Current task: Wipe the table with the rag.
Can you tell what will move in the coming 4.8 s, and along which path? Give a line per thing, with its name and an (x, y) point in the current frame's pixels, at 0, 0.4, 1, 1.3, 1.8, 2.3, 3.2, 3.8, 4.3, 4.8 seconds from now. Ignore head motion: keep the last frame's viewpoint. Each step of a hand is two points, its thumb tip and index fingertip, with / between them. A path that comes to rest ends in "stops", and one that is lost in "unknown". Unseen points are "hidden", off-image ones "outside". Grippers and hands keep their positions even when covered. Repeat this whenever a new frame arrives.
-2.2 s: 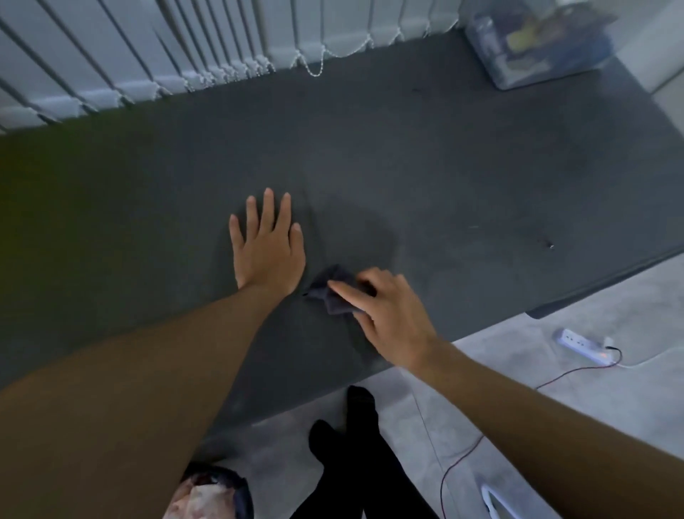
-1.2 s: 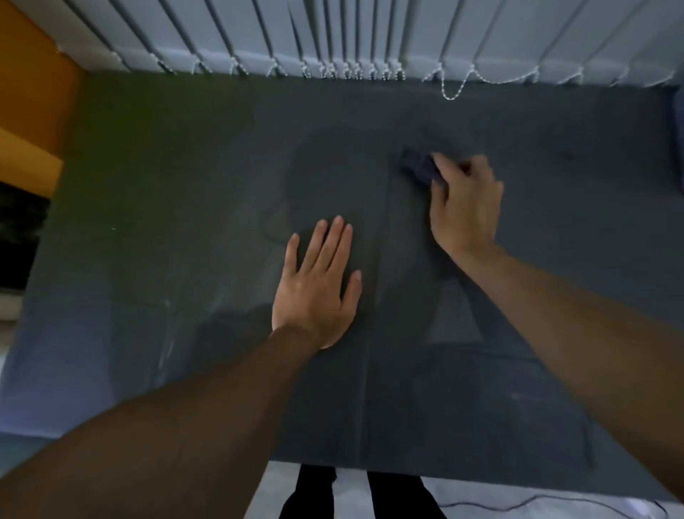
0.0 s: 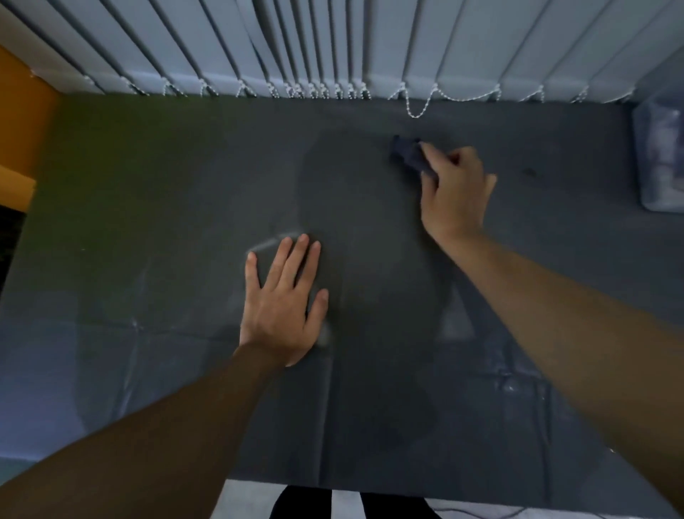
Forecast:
dark gray rag: (415, 156) (471, 173) (481, 147) (454, 135) (445, 173) (477, 231) (439, 409) (624, 383) (588, 319) (573, 251)
left hand: (320, 291)/(310, 247) (399, 222)/(385, 181) (401, 221)/(384, 181) (399, 221)/(385, 179) (392, 224)/(384, 182) (375, 241)/(372, 212) (384, 338)/(377, 293) (520, 307)/(519, 258) (516, 295)/(514, 250) (514, 295)/(511, 249)
right hand: (427, 175)/(424, 146) (486, 194)/(480, 166) (502, 159)/(495, 130) (468, 153)/(465, 127) (464, 180)/(449, 159) (493, 249)/(489, 222) (456, 427)/(444, 394) (631, 411)/(651, 384) (599, 341)/(606, 307) (591, 265)/(585, 233)

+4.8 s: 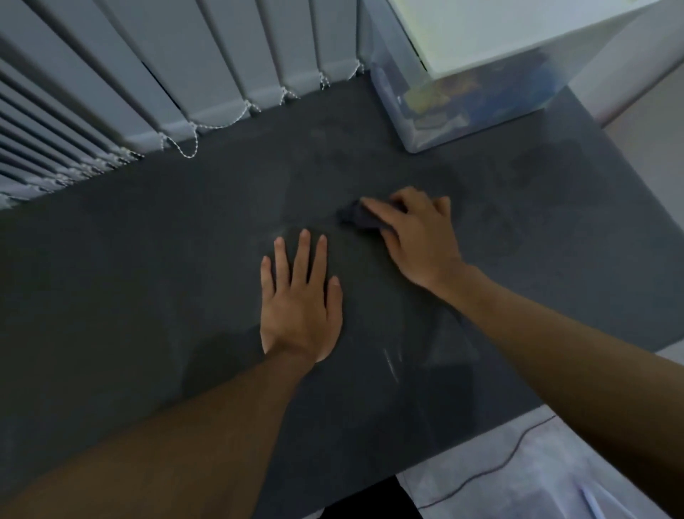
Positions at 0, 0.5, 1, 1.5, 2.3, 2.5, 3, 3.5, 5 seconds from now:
dark gray rag: (366, 215) (358, 161) (393, 253) (449, 326) (529, 299) (601, 253) (527, 196) (491, 169) (673, 241)
left hand: (331, 277)/(315, 238) (331, 278)/(315, 240) (332, 279)/(315, 239) (352, 294)/(353, 257) (456, 261)/(451, 212) stops
right hand: (383, 221)/(369, 195) (372, 178)/(369, 148) (411, 266)/(400, 236) (467, 338)/(460, 306) (545, 310)/(541, 279) (597, 269)/(614, 240) (535, 212)/(538, 182) (512, 178)/(502, 153) outside

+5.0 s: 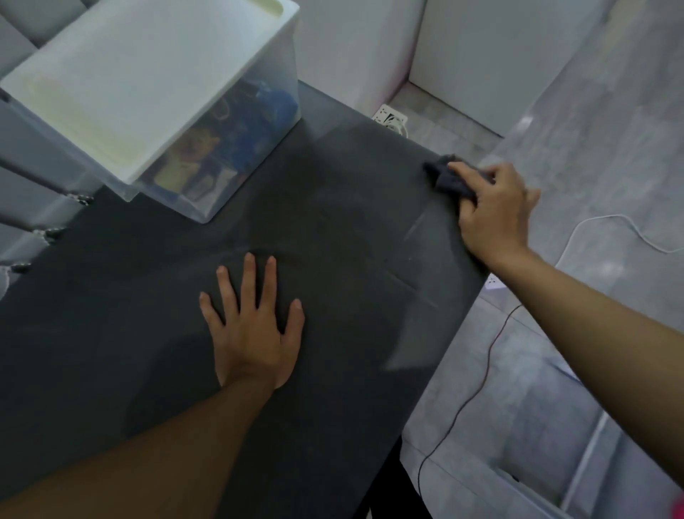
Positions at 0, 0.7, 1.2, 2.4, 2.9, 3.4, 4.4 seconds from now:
dark gray rag: (451, 179) (379, 275) (295, 272) (164, 346) (177, 412) (260, 420) (390, 289)
left hand: (292, 301)/(265, 261) (275, 307)/(247, 268) (166, 334)/(141, 301) (85, 442)/(68, 405) (89, 442)/(73, 401) (157, 404)/(136, 365) (300, 304)/(274, 264)
right hand: (466, 188)/(456, 160) (386, 292)/(382, 260) (308, 287)/(299, 256) (183, 363)/(163, 329) (202, 420)/(173, 395) (284, 427)/(260, 399) (410, 292)/(392, 263)

